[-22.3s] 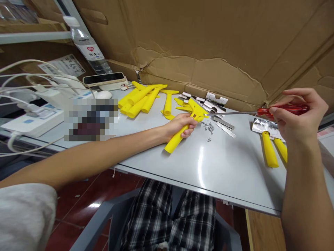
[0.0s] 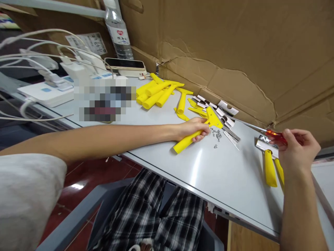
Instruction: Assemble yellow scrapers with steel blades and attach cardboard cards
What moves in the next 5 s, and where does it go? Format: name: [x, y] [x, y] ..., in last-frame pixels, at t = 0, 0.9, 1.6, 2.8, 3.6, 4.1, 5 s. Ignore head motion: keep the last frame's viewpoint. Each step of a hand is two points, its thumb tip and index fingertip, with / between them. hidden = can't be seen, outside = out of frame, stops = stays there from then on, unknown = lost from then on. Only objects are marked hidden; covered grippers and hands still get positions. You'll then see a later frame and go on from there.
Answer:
yellow plastic scraper: [200, 131] [200, 130] [203, 135] [198, 138] [198, 139] [200, 146] [200, 142]
red-handled screwdriver: [267, 132] [240, 135] stops
left hand: [211, 133]/[205, 127] [212, 131]/[207, 127] [217, 129]/[213, 127] [214, 135]/[211, 134] [214, 138]/[210, 136] [217, 142]/[213, 140] [217, 138]/[213, 137]
right hand: [282, 127]/[286, 131] [241, 139]/[242, 136] [222, 144]/[218, 143] [218, 146]/[217, 146] [221, 145]/[221, 146] [222, 140]/[222, 141] [228, 142]/[221, 138]

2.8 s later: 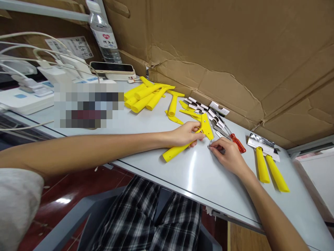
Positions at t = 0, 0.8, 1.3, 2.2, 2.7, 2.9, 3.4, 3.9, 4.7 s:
yellow plastic scraper: [191, 141] [190, 142] [193, 148] [193, 145] [193, 143] [196, 139] [205, 133] [205, 130] [196, 132]
left hand: [206, 137]/[204, 136] [206, 139]/[202, 138] [210, 144]/[206, 142] [209, 140]/[206, 139] [210, 145]/[210, 138] [205, 138]/[209, 117] [200, 139]/[213, 129] [197, 139]/[212, 136] [205, 131]/[209, 120]
right hand: [211, 148]/[211, 148] [214, 147]/[215, 147] [215, 141]/[215, 143] [220, 143]/[214, 140] [217, 142]/[217, 136] [219, 139]/[221, 134] [217, 140]/[222, 136] [215, 141]/[219, 137] [209, 150]/[206, 149]

